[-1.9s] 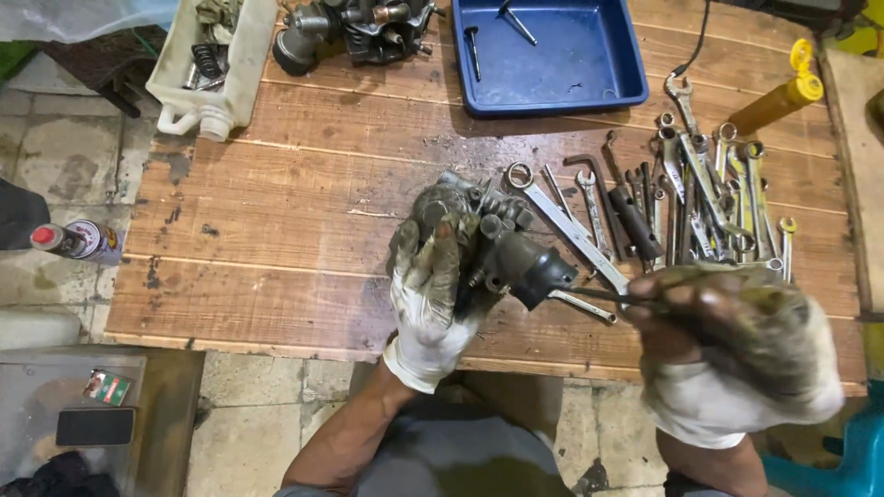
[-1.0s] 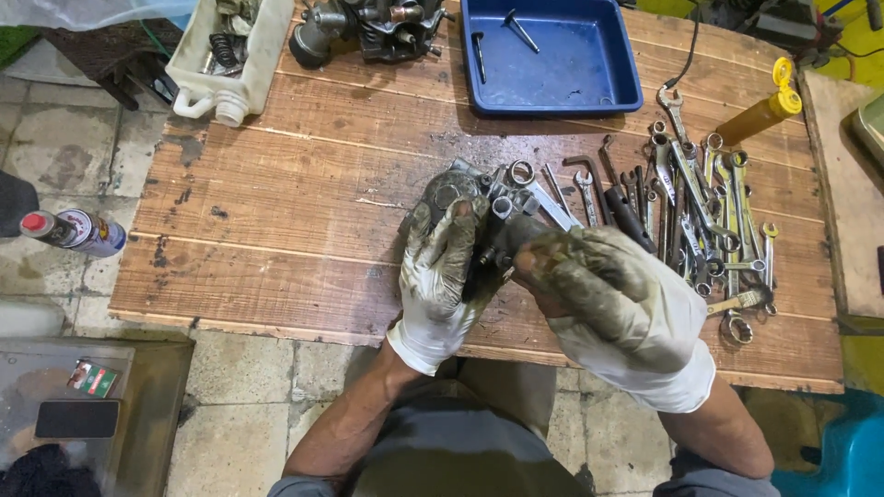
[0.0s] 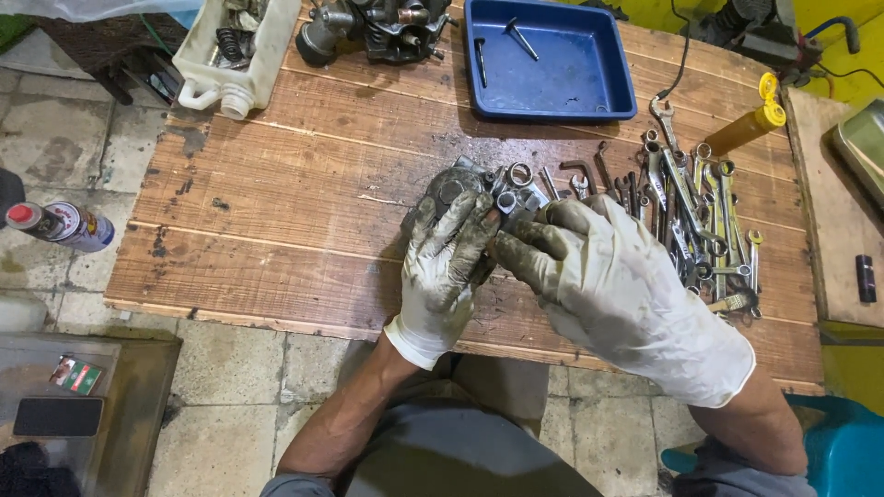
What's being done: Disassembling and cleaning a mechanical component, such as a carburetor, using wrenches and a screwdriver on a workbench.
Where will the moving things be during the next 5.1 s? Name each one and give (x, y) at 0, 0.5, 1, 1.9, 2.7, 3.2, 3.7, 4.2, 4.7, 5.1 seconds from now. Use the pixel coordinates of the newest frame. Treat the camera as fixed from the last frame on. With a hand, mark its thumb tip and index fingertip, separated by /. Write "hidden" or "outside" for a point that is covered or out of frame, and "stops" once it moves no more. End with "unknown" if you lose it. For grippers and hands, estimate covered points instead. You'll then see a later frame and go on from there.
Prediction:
left hand: (482, 249)/(492, 217) (486, 245)/(490, 216) (474, 237)/(465, 189) (490, 244)/(493, 217) (489, 252)/(492, 217) (489, 252)/(491, 216) (486, 248)/(490, 218) (491, 248)/(493, 219) (490, 250)/(487, 218) (490, 252)/(494, 221)
right hand: (546, 295)/(497, 234) (542, 282)/(496, 232) (512, 268)/(501, 229) (493, 257)/(509, 216) (517, 267)/(507, 224) (520, 260)/(502, 227) (524, 270)/(505, 226) (529, 273)/(510, 233) (529, 268)/(500, 226) (517, 260)/(507, 218)

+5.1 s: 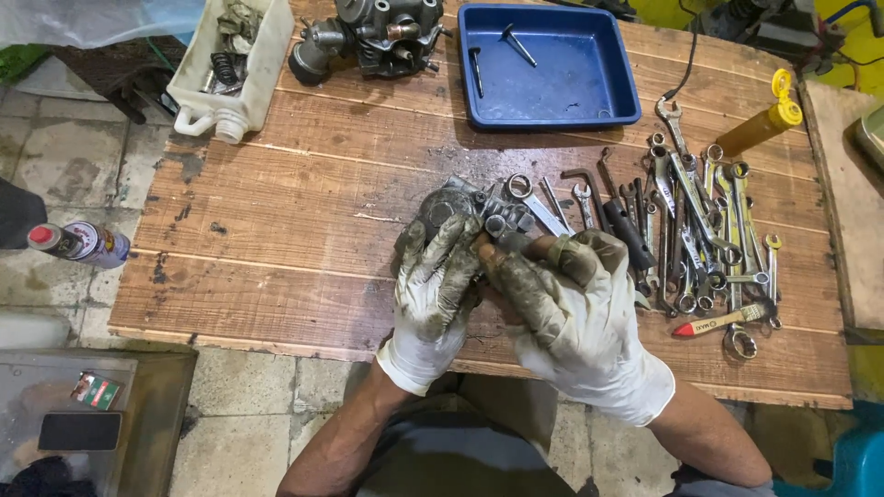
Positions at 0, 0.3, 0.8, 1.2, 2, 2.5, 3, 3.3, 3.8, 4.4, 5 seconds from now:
grey metal engine part with black rubber intake: (472, 228) (473, 229) (470, 228) (473, 227) (472, 226) (473, 227) (477, 230) (490, 234) (497, 235) stops
left hand: (481, 277)/(481, 247) (481, 276)/(478, 246) (478, 275)/(480, 244) (481, 271)/(480, 240) (482, 275)/(481, 242) (489, 275)/(482, 239) (482, 271)/(475, 233) (492, 294)/(444, 269) (512, 282)/(497, 270) (501, 278)/(509, 261) (501, 277)/(513, 263)
right hand: (505, 289)/(490, 249) (490, 281)/(499, 252) (500, 298)/(495, 244) (494, 280)/(493, 242) (482, 284)/(495, 242) (479, 285)/(502, 243) (493, 299)/(541, 244) (578, 300)/(626, 243) (581, 300)/(603, 235) (588, 301)/(594, 237) (592, 304)/(591, 238)

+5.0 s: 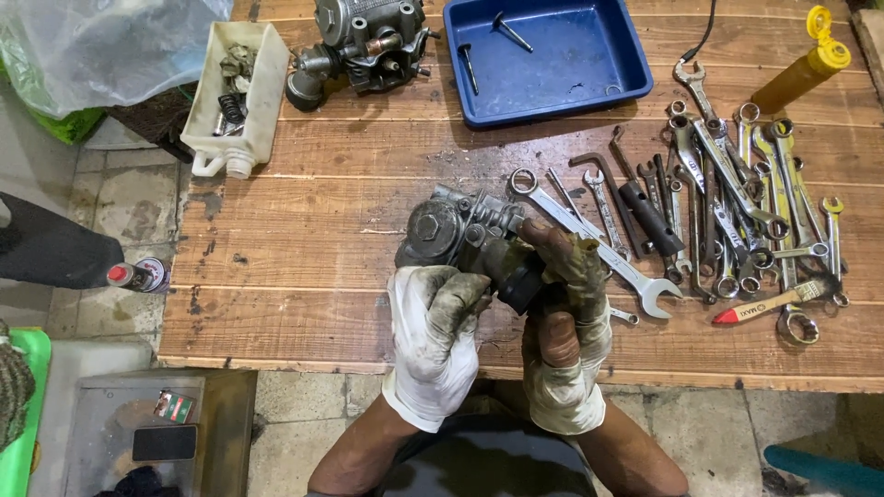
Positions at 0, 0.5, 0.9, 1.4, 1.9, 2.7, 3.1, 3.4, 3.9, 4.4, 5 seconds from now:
grey metal engine part with black rubber intake: (471, 244) (471, 243) (473, 245) (468, 247) (470, 248) (466, 265) (455, 263) (448, 263) (490, 268) (474, 255) (469, 261)
small silver combination wrench: (622, 315) (622, 315) (622, 315) (622, 315) (622, 315) (622, 315) (622, 315) (622, 315) (622, 315) (580, 300) (538, 266)
left hand: (475, 291)/(480, 277) (480, 286)/(475, 280) (485, 293)/(470, 278) (479, 291)/(473, 287) (487, 302)/(475, 279) (505, 322)/(436, 245) (504, 314)/(442, 205) (502, 311)/(442, 200) (526, 317)/(455, 201) (488, 280)/(480, 212) (465, 291)/(476, 207)
right hand: (557, 318)/(559, 244) (559, 316)/(559, 247) (566, 315)/(567, 239) (557, 326)/(559, 248) (564, 328)/(559, 247) (493, 263)/(514, 198) (508, 255)/(441, 192) (501, 239)/(462, 189) (482, 240)/(502, 140) (583, 324)/(586, 293) (596, 286)/(585, 267)

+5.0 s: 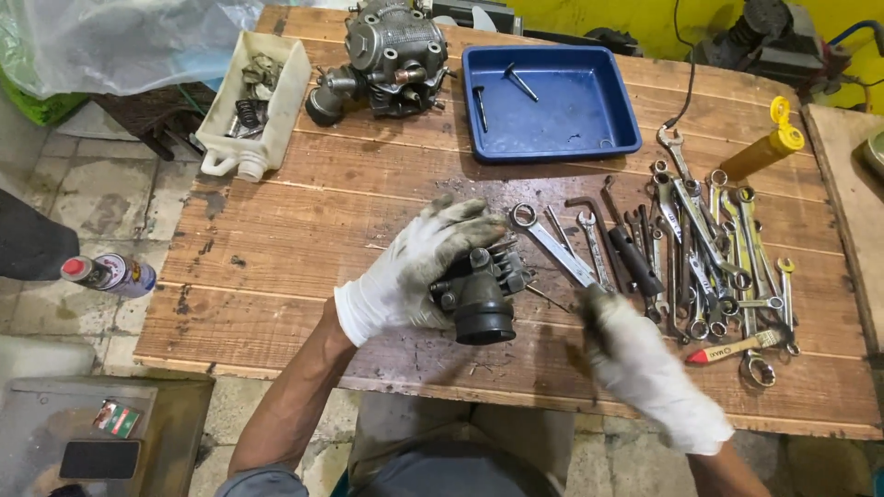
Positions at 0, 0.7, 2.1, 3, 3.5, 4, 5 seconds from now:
small silver combination wrench: (552, 292) (487, 190) (496, 189) (524, 246) (513, 216) (508, 200) (505, 198)
left hand: (472, 309)/(496, 230) (476, 308)/(460, 249) (474, 301)/(457, 238) (475, 301)/(474, 251) (475, 306)/(464, 250) (471, 300)/(475, 252) (476, 300)/(472, 254)
right hand: (590, 315)/(581, 297) (500, 171)/(516, 125) (509, 162)/(502, 111) (551, 249)/(562, 202) (532, 186)/(513, 152) (515, 175)/(498, 153) (495, 169)/(480, 154)

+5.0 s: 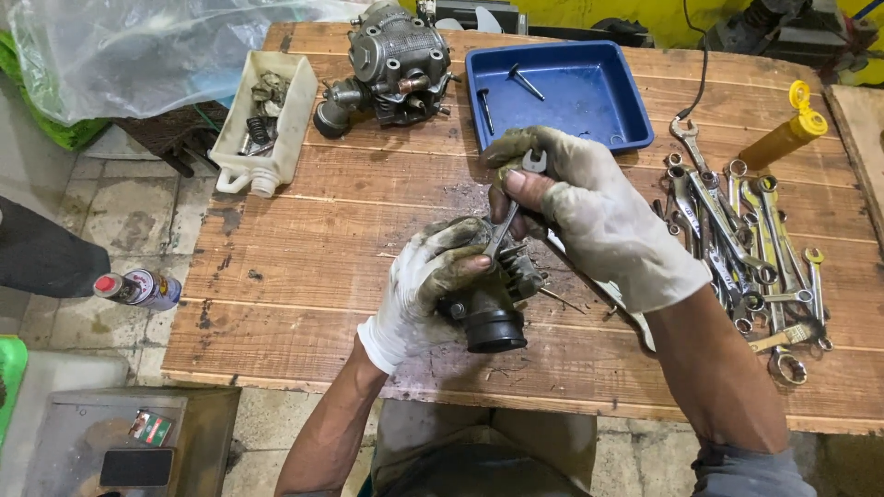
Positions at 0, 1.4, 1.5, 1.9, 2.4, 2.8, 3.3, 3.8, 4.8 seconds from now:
small silver combination wrench: (511, 211) (533, 230) (545, 247) (554, 276) (532, 232) (531, 226) (553, 265) (575, 258) (546, 231)
right hand: (502, 177)/(487, 162) (549, 205)/(527, 180) (566, 233)/(553, 204) (587, 278)/(601, 240) (539, 199)/(528, 173) (540, 192)/(527, 175) (571, 258)/(574, 239) (592, 241)/(593, 223) (556, 195)/(537, 182)

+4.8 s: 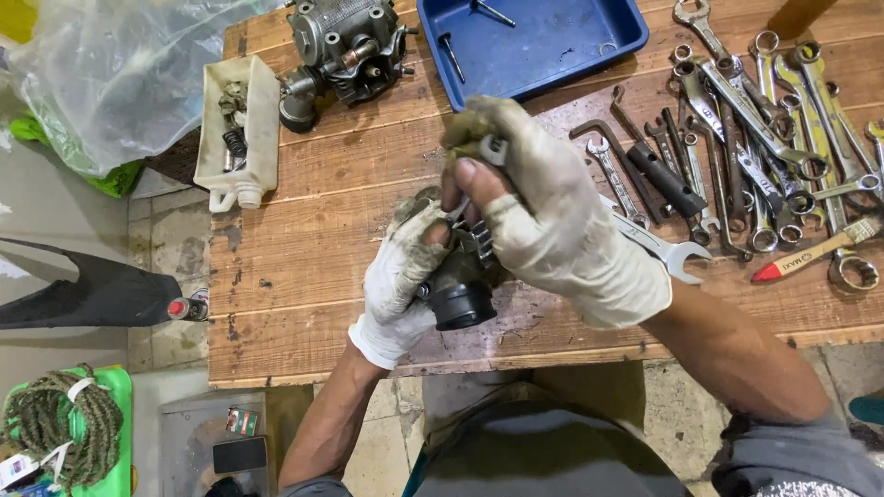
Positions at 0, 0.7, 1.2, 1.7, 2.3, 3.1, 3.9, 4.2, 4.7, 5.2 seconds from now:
grey metal engine part with black rubber intake: (454, 265) (453, 263) (470, 258) (461, 253) (452, 247) (448, 259) (455, 248) (479, 228) (472, 222) (479, 211)
small silver combination wrench: (467, 193) (484, 206) (544, 179) (599, 262) (555, 251) (551, 259) (567, 291) (597, 276) (553, 273) (558, 238)
left hand: (467, 278)/(440, 230) (460, 266)/(448, 227) (471, 298)/(460, 236) (487, 297)/(446, 220) (472, 277)/(454, 214) (427, 317)/(485, 237) (495, 290)/(463, 216) (516, 261)/(462, 188) (489, 250)/(480, 191) (491, 225)/(460, 172)
right hand: (464, 152)/(447, 139) (491, 162)/(484, 156) (569, 120)/(563, 98) (625, 234)/(629, 199) (577, 244)/(599, 206) (573, 251)/(601, 213) (594, 286)/(620, 251) (625, 275)/(654, 250) (574, 274)/(594, 253) (582, 233)/(595, 215)

